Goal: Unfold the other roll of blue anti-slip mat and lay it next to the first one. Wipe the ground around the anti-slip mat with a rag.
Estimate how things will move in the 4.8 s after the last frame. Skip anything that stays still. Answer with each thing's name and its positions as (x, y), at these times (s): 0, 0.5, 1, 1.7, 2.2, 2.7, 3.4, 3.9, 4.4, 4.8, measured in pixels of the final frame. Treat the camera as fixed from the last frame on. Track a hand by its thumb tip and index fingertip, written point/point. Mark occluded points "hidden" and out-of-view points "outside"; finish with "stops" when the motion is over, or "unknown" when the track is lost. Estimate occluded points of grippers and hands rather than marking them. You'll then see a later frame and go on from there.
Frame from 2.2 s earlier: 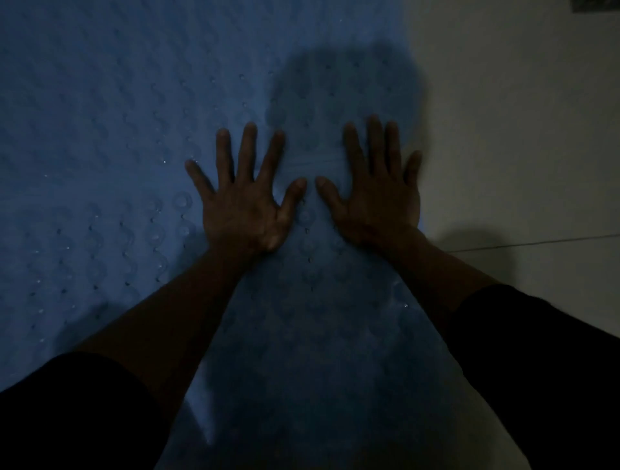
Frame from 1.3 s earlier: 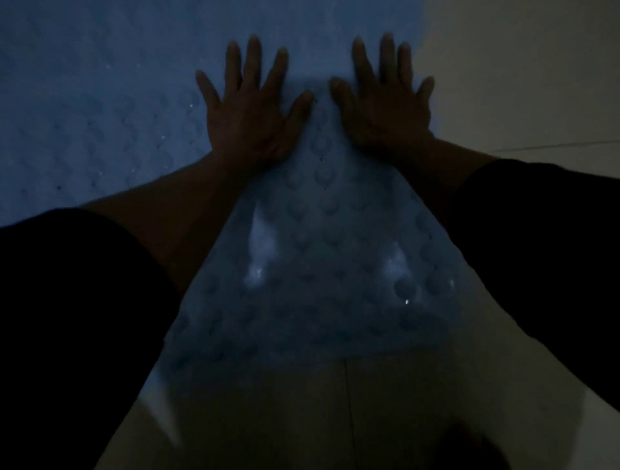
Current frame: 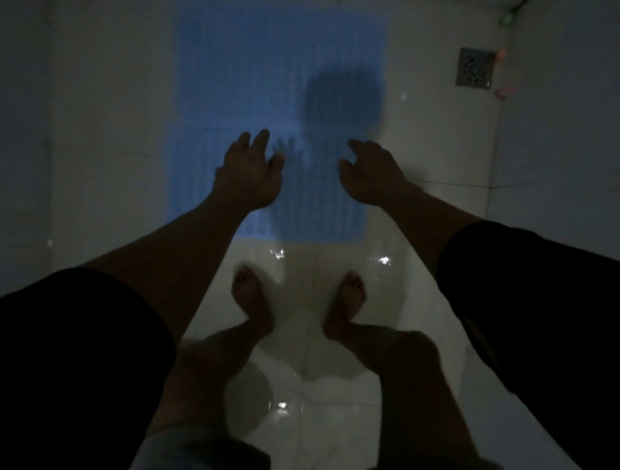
left hand: (280, 152)/(259, 132) outside unknown
right hand: (343, 160)/(355, 137) outside unknown

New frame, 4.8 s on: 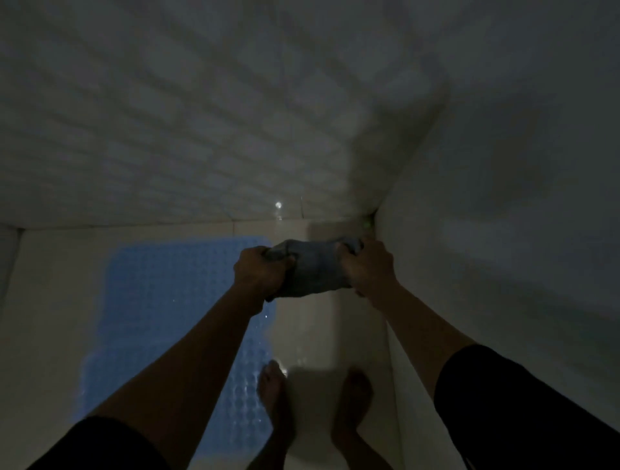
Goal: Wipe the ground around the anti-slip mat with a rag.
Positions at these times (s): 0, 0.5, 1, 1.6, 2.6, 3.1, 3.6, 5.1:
gray rag: (315, 266) (299, 277) (298, 252) (295, 234) (295, 238) (293, 254) (292, 274) (289, 343)
left hand: (292, 255)/(281, 260) (277, 272)/(278, 261) (286, 251)/(287, 236) (290, 231)/(287, 226) (290, 237)/(283, 226) (289, 253)/(281, 243) (287, 274)/(279, 264) (284, 344)/(275, 330)
right hand: (337, 241)/(348, 248) (310, 277)/(308, 271) (305, 248)/(311, 236) (299, 231)/(303, 223) (297, 239)/(306, 225) (296, 254)/(304, 241) (294, 275)/(303, 260) (293, 346)/(300, 328)

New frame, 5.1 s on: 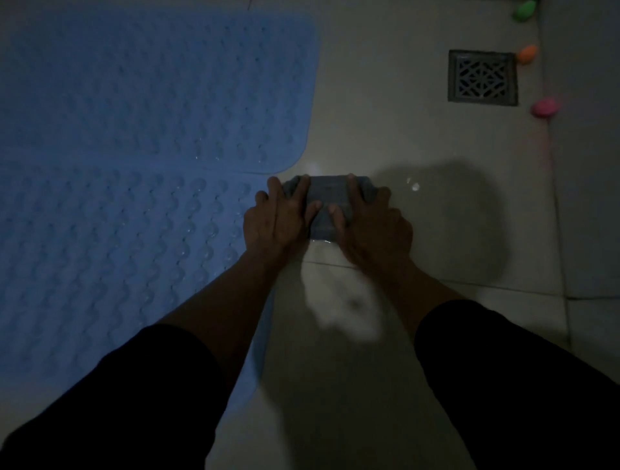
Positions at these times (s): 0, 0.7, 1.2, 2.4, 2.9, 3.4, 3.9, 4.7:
gray rag: (327, 204) (307, 292) (293, 361) (144, 463) (37, 435) outside outside outside
left hand: (317, 200)/(300, 173) (295, 289)/(279, 254) (278, 367)/(261, 330) outside/(89, 455) (17, 452)/outside outside outside outside
right hand: (335, 207)/(356, 176) (314, 299)/(339, 261) (298, 374)/(324, 328) (161, 449)/(156, 404) (41, 422)/(35, 384) outside outside outside

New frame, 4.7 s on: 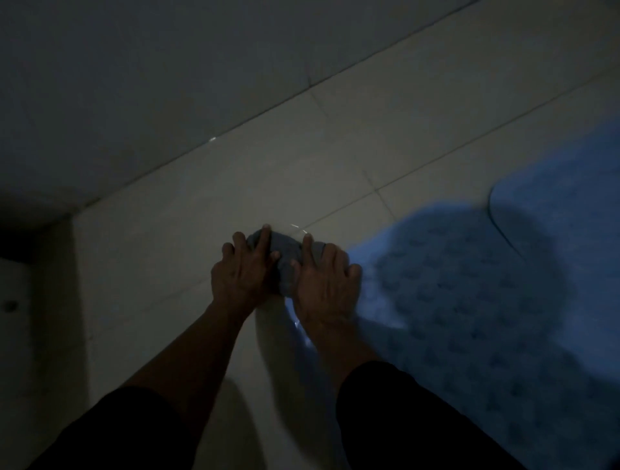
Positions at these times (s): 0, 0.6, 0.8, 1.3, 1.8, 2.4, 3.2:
gray rag: (286, 261) (360, 213) (379, 200) (411, 184) (416, 183) (485, 153) (547, 126)
left hand: (278, 249)/(264, 222) (356, 197)/(350, 168) (376, 185)/(373, 158) (410, 166)/(410, 140) (414, 164)/(414, 139) (483, 136)/(475, 113) (549, 113)/(542, 86)
right hand: (298, 259)/(315, 239) (375, 217)/(398, 201) (393, 207)/(419, 196) (424, 189)/(452, 183) (428, 190)/(451, 185) (506, 158)/(530, 148) (564, 130)/(583, 137)

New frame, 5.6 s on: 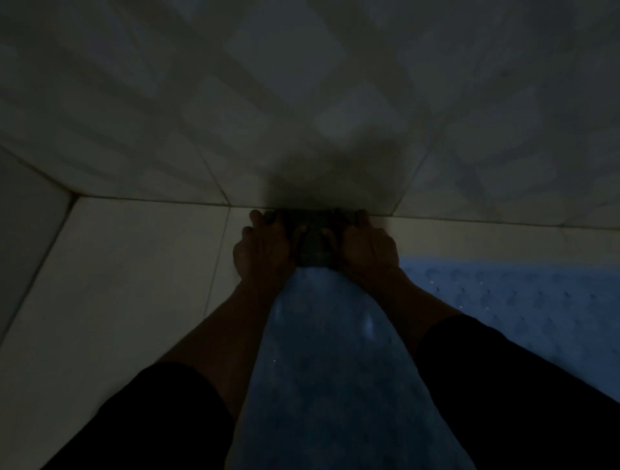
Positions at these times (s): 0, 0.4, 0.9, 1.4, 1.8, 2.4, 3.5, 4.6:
gray rag: (313, 235) (362, 239) (427, 243) (457, 249) (485, 246) (544, 249) outside outside
left hand: (301, 225)/(282, 211) (354, 230)/(327, 219) (423, 234)/(391, 226) (452, 245)/(421, 235) (484, 240)/(452, 227) (540, 243)/(505, 234) outside outside
right hand: (327, 228)/(333, 210) (377, 232)/(380, 213) (447, 237)/(444, 219) (478, 244)/(475, 231) (508, 243)/(508, 229) (568, 242)/(566, 228) outside outside

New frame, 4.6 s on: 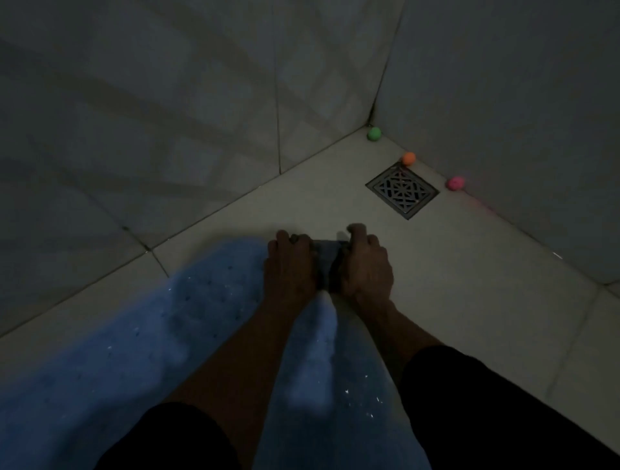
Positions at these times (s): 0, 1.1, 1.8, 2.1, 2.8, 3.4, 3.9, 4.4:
gray rag: (328, 262) (248, 145) hidden hidden hidden hidden hidden hidden
left hand: (308, 260)/(305, 251) (203, 18)/outside unknown
right hand: (331, 260)/(349, 228) (222, 85)/(228, 140) unknown

